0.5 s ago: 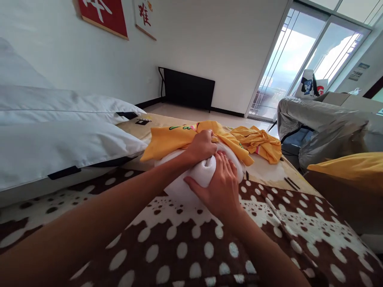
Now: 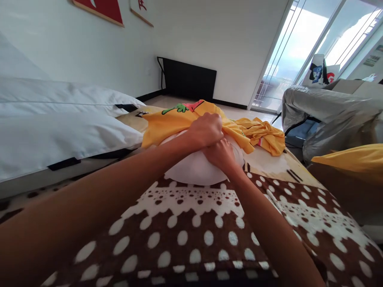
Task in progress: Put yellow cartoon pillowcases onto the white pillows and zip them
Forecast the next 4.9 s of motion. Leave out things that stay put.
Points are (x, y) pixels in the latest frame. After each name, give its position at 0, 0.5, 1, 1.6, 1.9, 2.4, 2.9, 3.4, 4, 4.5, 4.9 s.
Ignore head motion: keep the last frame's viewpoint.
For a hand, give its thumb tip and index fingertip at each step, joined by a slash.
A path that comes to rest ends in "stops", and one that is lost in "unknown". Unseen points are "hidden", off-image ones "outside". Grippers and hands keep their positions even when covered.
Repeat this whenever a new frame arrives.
white pillow: (197, 166) (202, 157) (197, 158) (190, 144) (191, 143) (199, 120) (238, 80) (211, 96) (198, 110) (207, 103) (206, 109)
yellow cartoon pillowcase: (189, 121) (195, 116) (191, 121) (190, 117) (191, 114) (180, 48) outside (188, 28) (188, 40) (194, 32) (196, 42)
left hand: (217, 132)/(216, 131) (217, 133)/(216, 134) (214, 130)/(215, 129) (211, 132)/(213, 133) (220, 133)/(219, 136) (283, 86)/(268, 94) (230, 13)/(227, 25) (211, 24)/(207, 29) (203, 55)/(199, 60) (197, 59)/(196, 62) (159, 83)/(160, 87)

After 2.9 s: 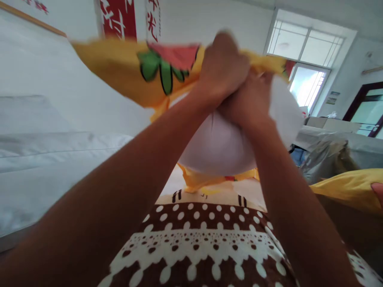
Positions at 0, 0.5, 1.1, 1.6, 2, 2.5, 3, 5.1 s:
white pillow: (224, 137) (207, 146) (198, 155) (205, 150) (204, 156) (207, 157) (216, 163) (207, 187)
yellow cartoon pillowcase: (191, 72) (192, 109) (191, 113) (195, 111) (196, 117) (203, 117) (221, 119) (212, 139)
left hand: (216, 105)/(215, 108) (206, 107)/(203, 108) (201, 122)/(199, 123) (197, 125)/(196, 126) (171, 141)/(171, 143) (169, 140)/(173, 140) (194, 145)/(193, 145) (307, 148)/(297, 153)
right hand: (214, 94)/(217, 88) (217, 130)/(230, 110) (202, 135)/(207, 127) (221, 133)/(223, 133) (224, 140)/(226, 140) (235, 145)/(235, 144) (256, 152)/(256, 157) unknown

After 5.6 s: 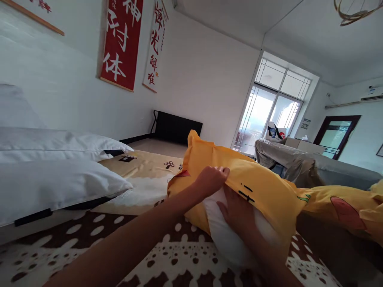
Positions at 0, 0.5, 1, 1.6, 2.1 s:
white pillow: (233, 227) (234, 234) (242, 240) (235, 201) (209, 196)
yellow cartoon pillowcase: (236, 179) (228, 179) (229, 185) (191, 192) (175, 205)
left hand: (221, 174)/(222, 174) (222, 197)/(223, 201) (207, 198)/(209, 199) (188, 156)/(190, 162) (187, 179)/(185, 182)
right hand: (221, 199)/(223, 185) (235, 215)/(232, 211) (289, 219)/(295, 213) (277, 189)/(276, 189) (230, 185)/(229, 187)

